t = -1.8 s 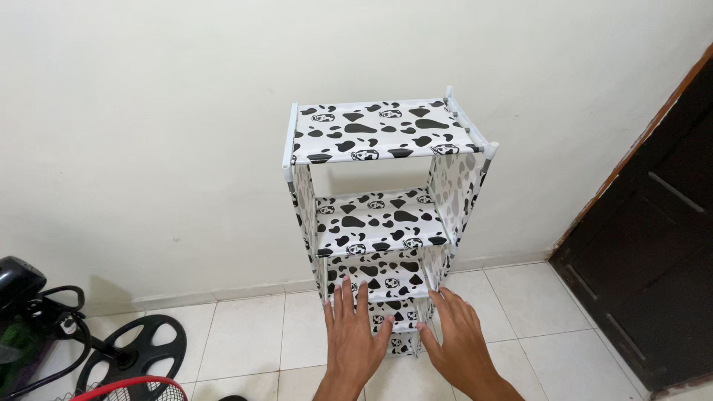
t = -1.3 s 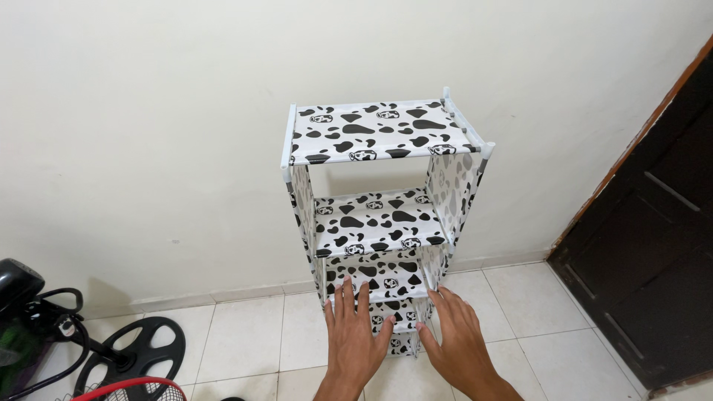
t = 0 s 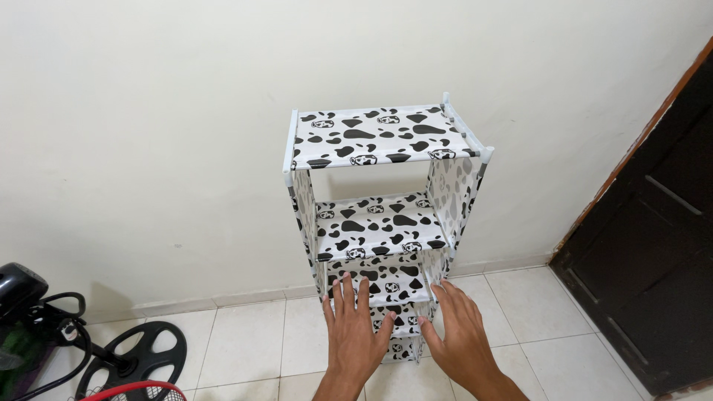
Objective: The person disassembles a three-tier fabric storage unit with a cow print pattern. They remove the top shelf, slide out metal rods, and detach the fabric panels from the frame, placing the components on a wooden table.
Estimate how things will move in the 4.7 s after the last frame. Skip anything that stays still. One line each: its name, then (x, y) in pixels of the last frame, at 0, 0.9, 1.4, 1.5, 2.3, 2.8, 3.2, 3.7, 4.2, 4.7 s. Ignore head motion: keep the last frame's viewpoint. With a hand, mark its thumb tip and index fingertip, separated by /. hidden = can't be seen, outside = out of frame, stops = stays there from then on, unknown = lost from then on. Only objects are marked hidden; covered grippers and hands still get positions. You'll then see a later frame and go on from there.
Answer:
cow print fabric shelf with white end brackets: (379, 136) (379, 136) (379, 136) (379, 136) (379, 136) (379, 136) (374, 124) (372, 121) (377, 118) (378, 121)
left hand: (392, 315)/(361, 281) (393, 329)/(367, 298) (400, 333)/(381, 301) (399, 313)/(377, 281) (367, 200)/(344, 174) (348, 157)/(320, 140) (345, 160)/(320, 141) (341, 155)/(317, 138) (340, 153)/(311, 128) (307, 158)/(288, 152)
right hand: (423, 320)/(437, 286) (425, 327)/(434, 294) (444, 304)/(449, 277) (446, 285)/(454, 260) (457, 175)/(472, 148) (456, 149)/(477, 122) (459, 149)/(470, 129) (467, 144)/(464, 130) (474, 135)/(485, 128) (474, 142)/(482, 137)

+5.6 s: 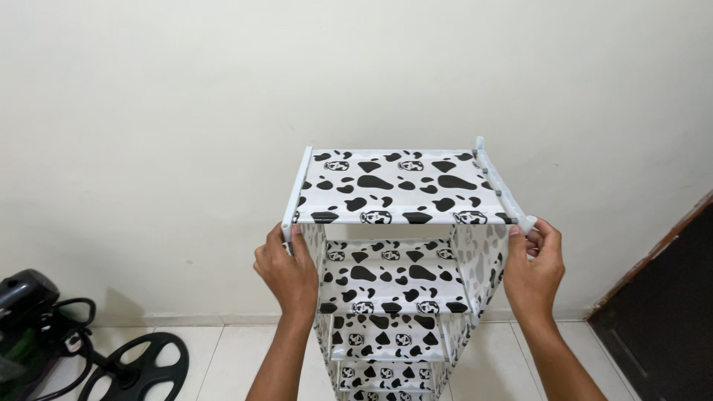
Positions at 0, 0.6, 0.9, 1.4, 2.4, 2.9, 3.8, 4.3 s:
left hand: (298, 230)/(288, 226) (390, 219)/(373, 202) (509, 236)/(496, 212) (529, 224)/(522, 212) (527, 220)/(517, 212) (530, 212)/(516, 203) (526, 226)/(513, 206) (506, 224)/(507, 211)
right hand: (516, 230)/(531, 223) (516, 228)/(524, 217) (512, 237)/(523, 219) (521, 233)/(514, 230) (518, 230)/(499, 230) (521, 227)/(501, 233) (515, 232)/(513, 222) (517, 215)/(519, 207)

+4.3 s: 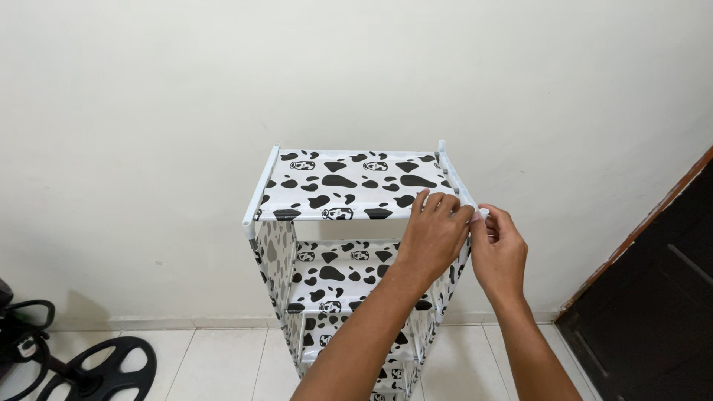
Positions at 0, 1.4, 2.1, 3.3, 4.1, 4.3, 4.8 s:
cow print fabric shelf with white end brackets: (359, 184) (361, 185) (348, 203) (343, 204) (342, 204) (343, 203) (348, 201)
left hand: (467, 224)/(467, 212) (471, 194)/(459, 191) (453, 172)/(441, 149) (445, 156)/(435, 152) (447, 139)/(436, 140) (444, 137)/(433, 142) (444, 139)/(430, 149)
right hand: (477, 215)/(480, 208) (486, 189)/(474, 193) (439, 166)/(436, 156) (433, 167)/(430, 165) (440, 160)/(430, 162) (433, 166)/(427, 166) (441, 165)/(439, 157)

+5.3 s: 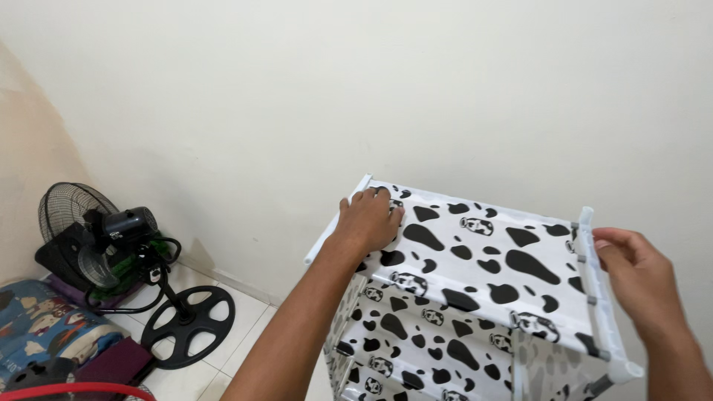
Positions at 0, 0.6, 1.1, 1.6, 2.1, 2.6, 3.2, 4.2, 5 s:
cow print fabric shelf with white end brackets: (451, 251) (430, 246) (415, 239) (420, 237) (422, 239) (421, 239) (416, 238) (433, 243) (468, 254)
left hand: (400, 211)/(386, 198) (340, 224)/(348, 215) (328, 266)/(344, 266) (332, 275)/(344, 265) (332, 277)/(336, 266) (334, 282)/(334, 263) (337, 282)/(335, 266) (332, 212)/(344, 211) (383, 192)/(392, 188)
right hand: (600, 245)/(594, 239) (476, 265)/(494, 257) (332, 266)/(341, 248) (324, 265)/(341, 264) (329, 262)/(340, 263) (329, 259)/(338, 263) (324, 255)/(333, 259) (339, 236)/(354, 254) (381, 187)/(392, 187)

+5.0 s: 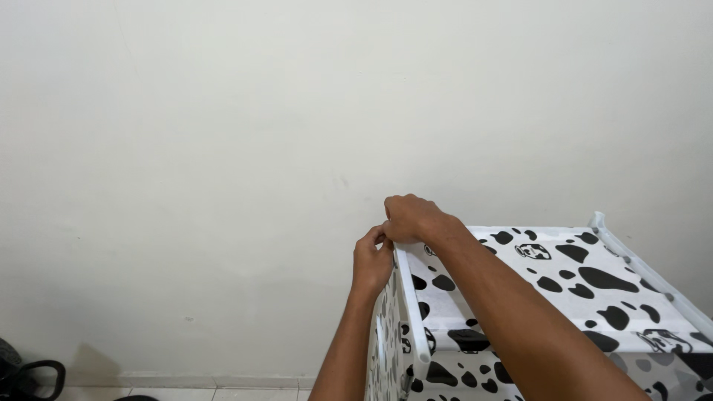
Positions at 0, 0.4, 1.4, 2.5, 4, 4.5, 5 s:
cow print fabric shelf with white end brackets: (528, 287) (526, 280) (523, 277) (530, 267) (560, 271) (497, 264) (432, 291)
left hand: (389, 235)/(393, 226) (389, 237)/(392, 234) (390, 237)/(391, 232) (407, 239)/(406, 232) (424, 327)/(443, 333) (417, 290)/(424, 298) (422, 212)/(400, 225)
right hand: (387, 230)/(397, 226) (382, 235)/(395, 231) (389, 238)/(401, 227) (361, 180)/(386, 190) (518, 268)/(510, 263) (497, 268)/(485, 261) (454, 278)/(442, 277)

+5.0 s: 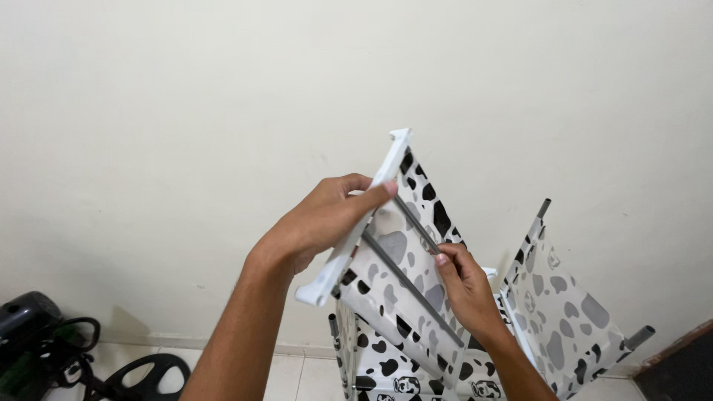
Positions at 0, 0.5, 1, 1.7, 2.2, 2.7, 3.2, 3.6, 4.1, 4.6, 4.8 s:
cow print fabric shelf with white end brackets: (410, 267) (407, 268) (410, 269) (405, 267) (399, 256) (512, 373) outside outside outside hidden hidden
gray metal rod: (439, 252) (435, 252) (434, 251) (431, 257) (432, 240) (536, 335) outside outside outside hidden hidden
left hand: (392, 189)/(379, 203) (357, 205)/(358, 204) (365, 205)/(364, 201) (380, 206)/(378, 209) (339, 207)/(344, 199) (349, 299)/(371, 297) outside outside outside outside outside
right hand: (440, 256)/(430, 255) (421, 249)/(418, 248) (422, 249)/(421, 249) (427, 258)/(423, 254) (424, 245)/(426, 239) (486, 336)/(492, 316) outside outside outside outside unknown

